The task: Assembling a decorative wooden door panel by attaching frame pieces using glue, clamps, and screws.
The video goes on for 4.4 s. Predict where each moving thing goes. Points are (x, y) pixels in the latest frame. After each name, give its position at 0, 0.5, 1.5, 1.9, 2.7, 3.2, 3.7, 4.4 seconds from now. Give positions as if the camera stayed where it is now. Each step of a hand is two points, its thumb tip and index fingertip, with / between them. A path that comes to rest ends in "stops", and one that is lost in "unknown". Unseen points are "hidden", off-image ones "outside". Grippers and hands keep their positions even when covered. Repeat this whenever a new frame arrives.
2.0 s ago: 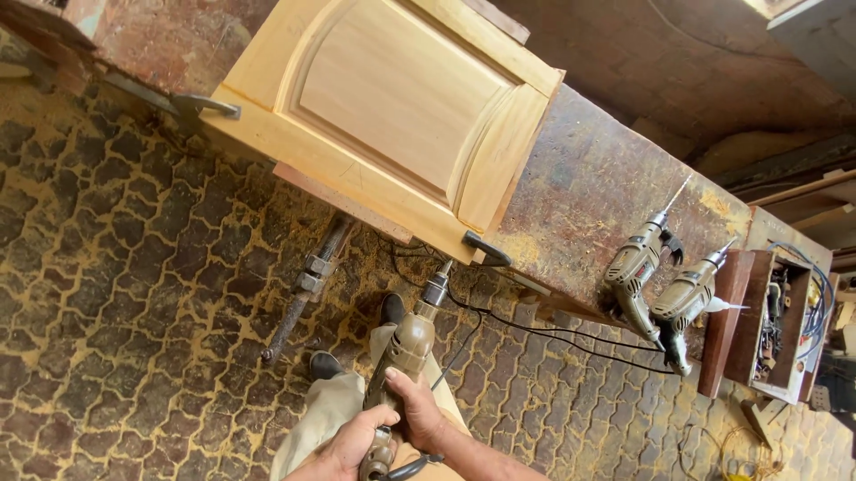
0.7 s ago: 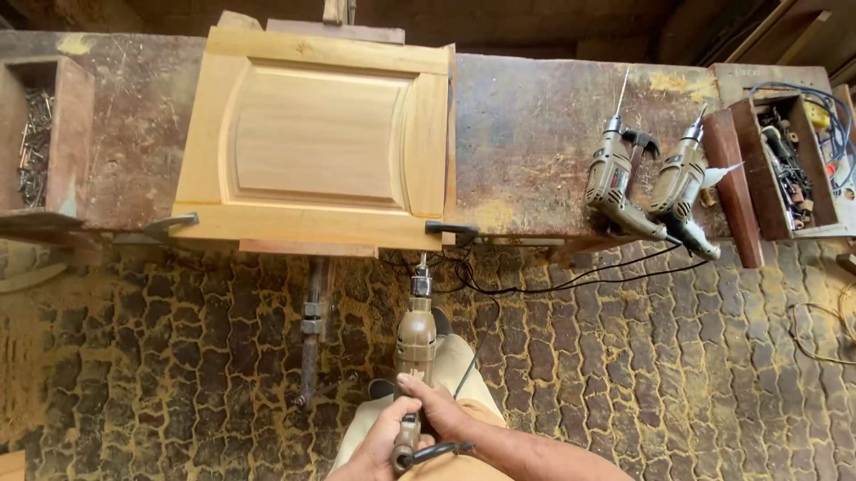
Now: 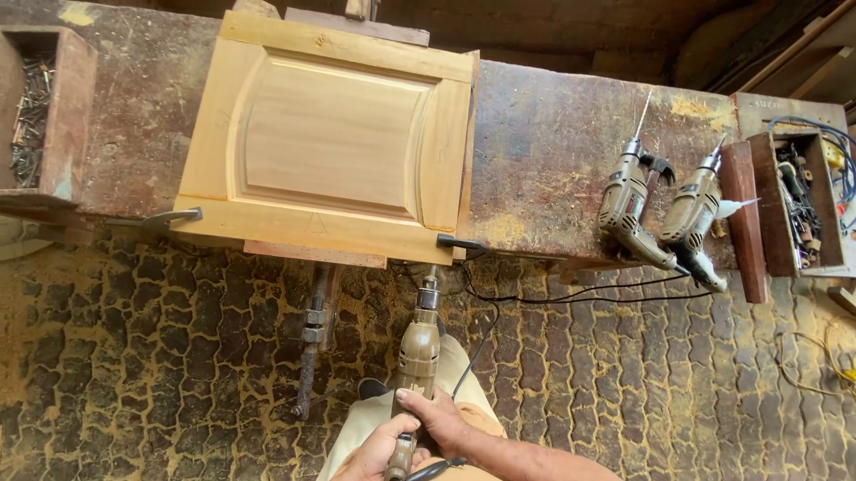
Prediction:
left hand: (415, 418)/(423, 436) (416, 418)/(421, 437) (422, 422)/(428, 433) (418, 415)/(423, 424) (420, 411)/(423, 422) (420, 421)/(427, 430) (418, 412)/(422, 423) (420, 404)/(426, 417)

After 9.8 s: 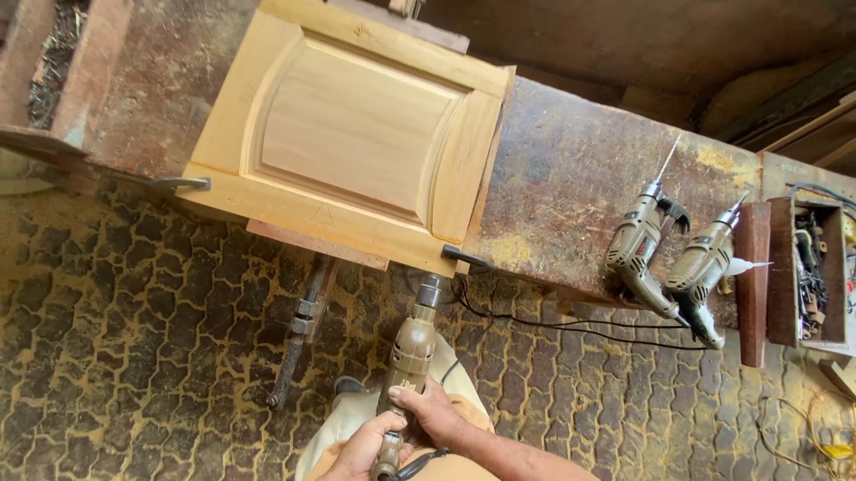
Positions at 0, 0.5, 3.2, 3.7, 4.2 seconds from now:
tan electric drill with short bit: (409, 357) (411, 365) hidden hidden (93, 138)
tan electric drill with long bit: (633, 240) (633, 240) (633, 240) (628, 226) (624, 286)
right hand: (397, 392)/(397, 381) (395, 389)/(396, 381) (450, 409)/(463, 409) (614, 209)/(653, 211) (619, 268)/(617, 273)

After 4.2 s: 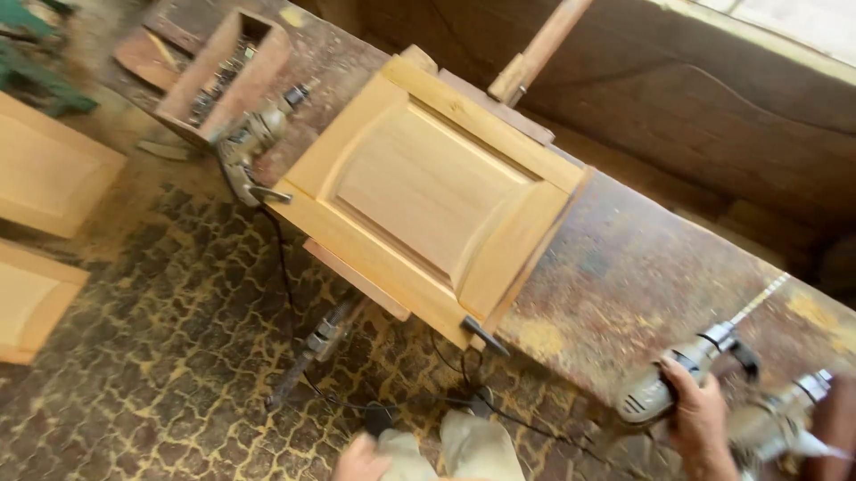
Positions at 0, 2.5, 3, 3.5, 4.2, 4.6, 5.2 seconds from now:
tan electric drill with long bit: (665, 385) (328, 459) (328, 441) (352, 432) (364, 426) (353, 431) (366, 429)
right hand: (663, 363)/(662, 367) (337, 413)/(339, 424) (341, 394)/(345, 407) (357, 380)/(360, 391) (369, 383)/(368, 387) (370, 382)/(370, 390) (374, 380)/(373, 385)

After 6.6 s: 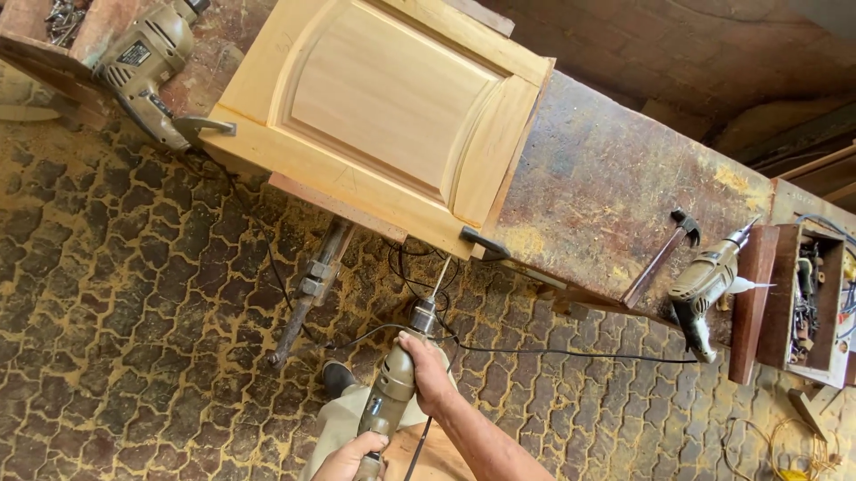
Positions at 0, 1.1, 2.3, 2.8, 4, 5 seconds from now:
tan electric drill with long bit: (389, 394) (394, 383) (399, 387) (400, 386) (397, 376) (363, 409)
left hand: (381, 439)/(386, 443) (383, 435)/(387, 448) (387, 438)/(392, 444) (388, 438)/(394, 437) (388, 422)/(394, 429) unknown
right hand: (402, 336)/(401, 343) (406, 328)/(406, 335) (410, 327)/(410, 336) (412, 326)/(410, 335) (407, 320)/(410, 328) (380, 350)/(377, 358)

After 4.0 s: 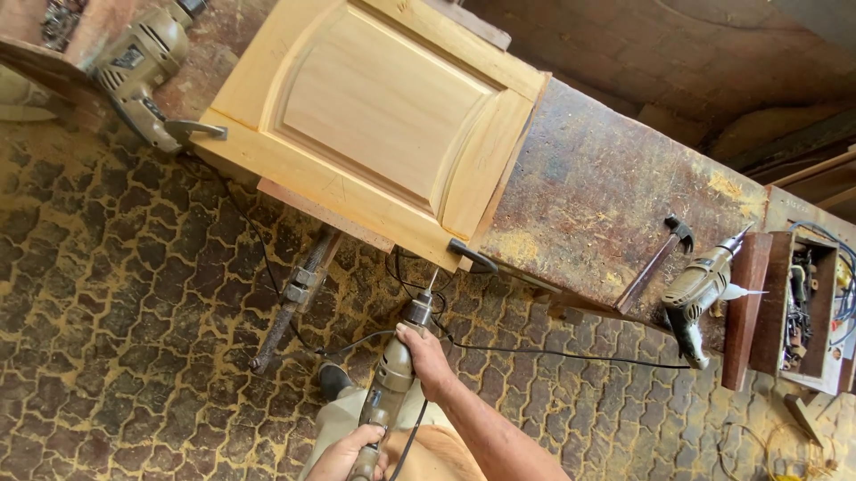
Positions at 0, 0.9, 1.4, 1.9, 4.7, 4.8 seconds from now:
tan electric drill with long bit: (388, 383) (352, 417) (329, 465) (436, 361) (340, 124) (340, 124)
right hand: (399, 328)/(402, 335) (371, 357)/(368, 365) (353, 410)/(346, 414) (467, 329)/(463, 307) (569, 268)/(583, 243) (533, 262)/(538, 239)

